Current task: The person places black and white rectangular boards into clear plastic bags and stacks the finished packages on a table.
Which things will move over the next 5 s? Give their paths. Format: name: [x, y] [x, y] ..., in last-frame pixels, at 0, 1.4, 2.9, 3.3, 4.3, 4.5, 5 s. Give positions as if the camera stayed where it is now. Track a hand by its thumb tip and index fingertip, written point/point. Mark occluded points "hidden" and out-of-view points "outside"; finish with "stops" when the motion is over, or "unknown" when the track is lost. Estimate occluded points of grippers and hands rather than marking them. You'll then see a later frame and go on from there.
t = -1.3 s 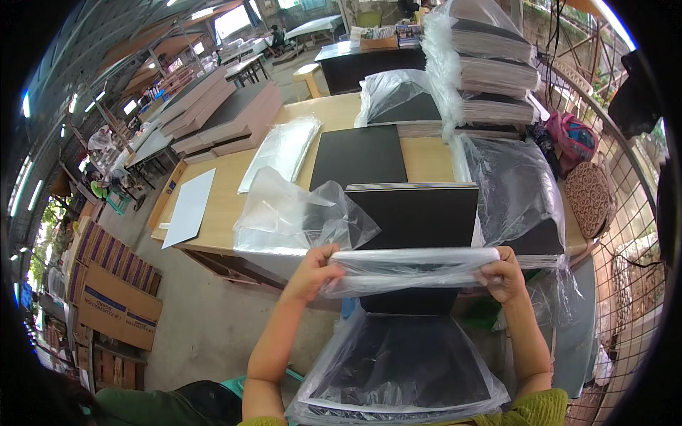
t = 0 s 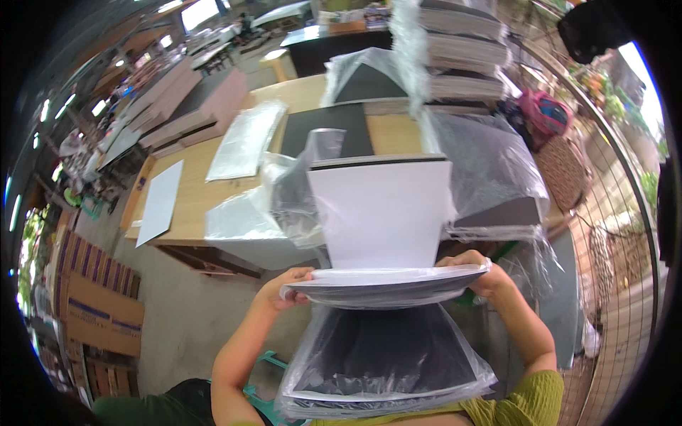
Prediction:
clear plastic bag: [386, 283] [382, 340] [385, 348] [381, 333] stops
black and white board: [386, 291] [382, 343] [385, 349] [382, 334] stops
clear plastic bag: [298, 192] [298, 192] [298, 192] [298, 192] [280, 249] [272, 251] [287, 249]
left hand: [307, 276]/[314, 281] [336, 286]/[335, 287] [312, 279]/[304, 275] [280, 200]/[265, 186] [241, 242]/[236, 242] [220, 227]/[231, 237] [245, 217]/[230, 217]
right hand: [448, 274]/[440, 276] [429, 288]/[430, 282] [425, 287]/[424, 277] [452, 278]/[455, 274] [285, 230]/[283, 215] [256, 216]/[248, 197] [233, 196]/[233, 192]

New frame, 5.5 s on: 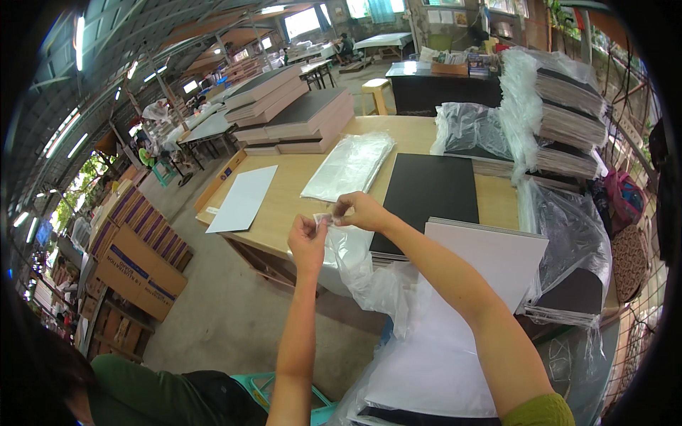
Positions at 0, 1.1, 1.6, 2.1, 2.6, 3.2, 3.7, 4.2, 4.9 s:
clear plastic bag: [368, 272] [443, 348] [492, 332] [511, 292] [532, 272] [494, 336] [447, 404] [441, 403] [454, 407]
black and white board: [477, 272] [477, 272] [477, 272] [477, 272] [482, 302] [466, 340] [434, 404] [431, 402] [443, 407]
left hand: [325, 222]/[314, 228] [355, 366]/[382, 345] [355, 270]/[373, 283] [423, 270]/[425, 245] [417, 261]/[418, 260] [400, 312]/[398, 315] [399, 339]/[395, 343] [401, 331]/[398, 330] [406, 345]/[399, 339]
right hand: [337, 224]/[337, 215] [521, 338]/[507, 341] [523, 351]/[511, 352] [544, 286]/[546, 288] [555, 268]/[556, 267] [519, 339]/[509, 336] [489, 366]/[490, 368] [488, 353]/[489, 354] [492, 347]/[489, 349]

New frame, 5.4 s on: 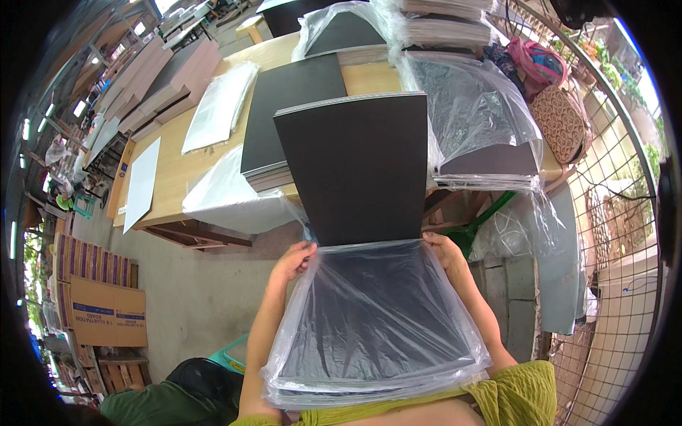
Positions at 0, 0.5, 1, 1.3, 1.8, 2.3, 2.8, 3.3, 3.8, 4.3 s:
clear plastic bag: [375, 314] [377, 314] [327, 300] stops
black and white board: [375, 314] [377, 314] [301, 299] stops
clear plastic bag: hidden [237, 194] [237, 194] [235, 199] [231, 201] [233, 201] [232, 214] [239, 216] [306, 241] [314, 217]
left hand: [315, 245]/[316, 249] [311, 238]/[309, 238] [263, 227]/[260, 225] [211, 190]/[203, 179] [182, 191]/[179, 189] [188, 177]/[171, 166] [185, 172]/[166, 160] [205, 215]/[221, 222] [258, 284]/[278, 258] [204, 181]/[204, 207]
right hand: [425, 236]/[422, 236] [428, 244]/[427, 236] [449, 248]/[447, 242] [455, 233]/[452, 224] [354, 221]/[346, 195] [199, 160]/[197, 150] [197, 168]/[194, 164] [205, 190]/[209, 191] [358, 185]/[344, 206] [415, 213]/[381, 241]

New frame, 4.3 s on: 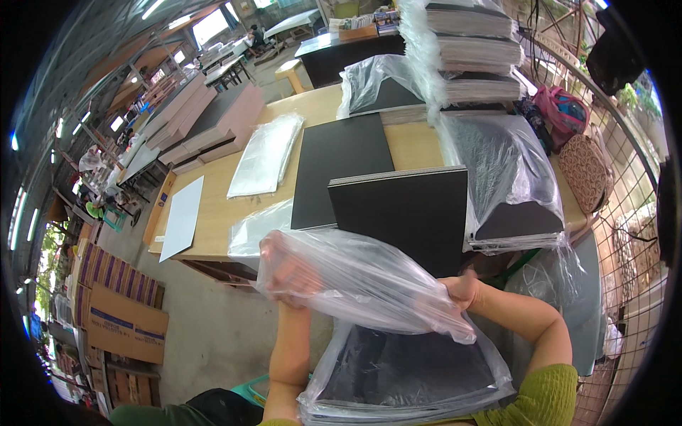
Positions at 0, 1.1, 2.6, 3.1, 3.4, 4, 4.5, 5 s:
clear plastic bag: [364, 283] [395, 232] [403, 352] [401, 340] [397, 325] [403, 343] [401, 362] [386, 356]
black and white board: [403, 224] [397, 269] [400, 352] [399, 340] [396, 324] [404, 345] [402, 365] [388, 356]
left hand: [263, 243]/[264, 268] [315, 250]/[321, 246] [352, 299]/[351, 306] [353, 295]/[343, 288] [347, 287]/[339, 281] [330, 396]/[330, 374] [355, 338]/[368, 330] [309, 294]/[297, 281]
right hand: [450, 279]/[420, 303] [485, 217]/[485, 215] [455, 305]/[454, 298] [452, 299]/[452, 291] [458, 298]/[458, 291] [461, 356]/[461, 324] [447, 328]/[438, 322] [467, 312]/[468, 304]

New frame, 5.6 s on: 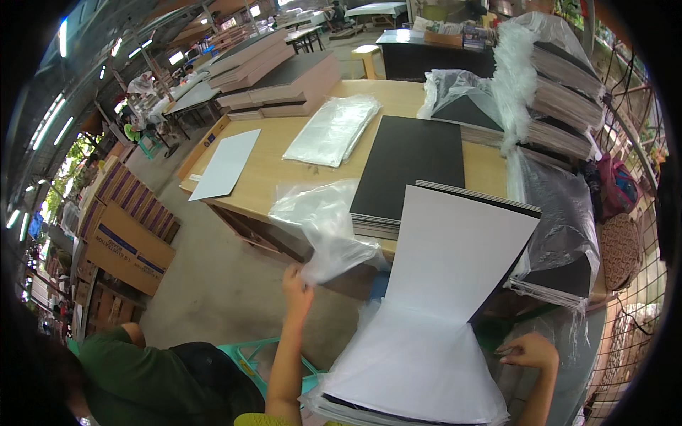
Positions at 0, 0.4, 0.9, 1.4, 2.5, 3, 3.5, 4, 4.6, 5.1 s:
clear plastic bag: [330, 232] [324, 227] [337, 229] [346, 235] [479, 303] [464, 288] [501, 231] [476, 267] [423, 352] [414, 371]
black and white board: [453, 253] [453, 253] [453, 253] [453, 253] [453, 253] [453, 253] [457, 262] [446, 286] [411, 352] [406, 371]
left hand: [313, 283]/[311, 272] [363, 273]/[326, 239] [310, 209]/[305, 215] [309, 198]/[300, 189] [355, 308]/[379, 292] [333, 245]/[371, 225] [402, 211]/[411, 194] [393, 246]/[396, 251] [375, 295]/[373, 303] [381, 292]/[376, 293]
right hand: [504, 360]/[505, 349] [429, 275]/[425, 262] [336, 208]/[328, 184] [324, 181]/[323, 180] [488, 312]/[476, 309] [514, 332]/[499, 327] [540, 237]/[540, 232] [520, 274]/[514, 274] [472, 329]/[470, 328] [468, 328]/[466, 331]

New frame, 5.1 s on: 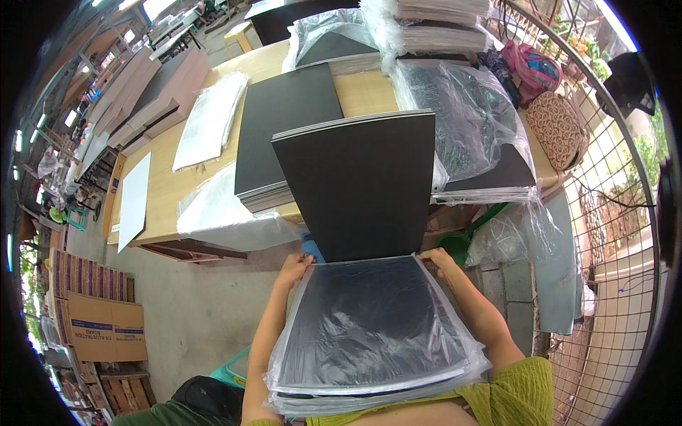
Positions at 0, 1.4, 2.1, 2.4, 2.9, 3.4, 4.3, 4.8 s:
clear plastic bag: [373, 325] [374, 327] [336, 328] stops
black and white board: [373, 325] [374, 328] [340, 326] stops
clear plastic bag: [229, 213] [229, 213] [229, 213] [233, 213] [227, 210] [220, 220] [290, 270] [332, 250]
left hand: [313, 257]/[310, 260] [322, 273]/[328, 267] [226, 233]/[226, 223] [187, 211]/[182, 206] [174, 203]/[171, 203] [168, 189]/[170, 190] [223, 294]/[238, 261] [207, 223]/[221, 247]
right hand: [419, 256]/[419, 259] [421, 258]/[422, 250] [449, 256]/[448, 254] [451, 256]/[449, 244] [268, 227]/[262, 213] [184, 182]/[179, 173] [383, 230]/[372, 239] [452, 256]/[438, 259]

